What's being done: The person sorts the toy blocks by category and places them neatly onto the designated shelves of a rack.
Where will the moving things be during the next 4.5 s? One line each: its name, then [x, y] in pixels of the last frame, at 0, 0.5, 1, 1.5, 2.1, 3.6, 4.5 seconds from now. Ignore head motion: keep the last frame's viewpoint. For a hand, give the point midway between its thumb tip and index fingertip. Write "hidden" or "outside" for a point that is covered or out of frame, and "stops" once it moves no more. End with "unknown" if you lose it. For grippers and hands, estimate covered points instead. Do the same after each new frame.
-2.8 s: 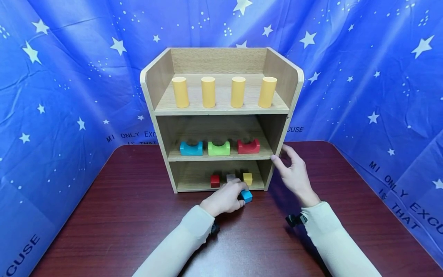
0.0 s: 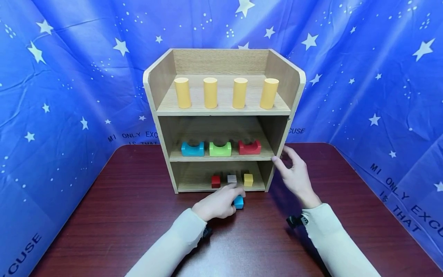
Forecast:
small blue cube block: [239, 202] [232, 202] [222, 201] [214, 194] [204, 185] [198, 183] [199, 182]
left hand: [242, 203] [235, 203] [225, 202] [217, 196] [207, 187] [201, 183] [203, 181]

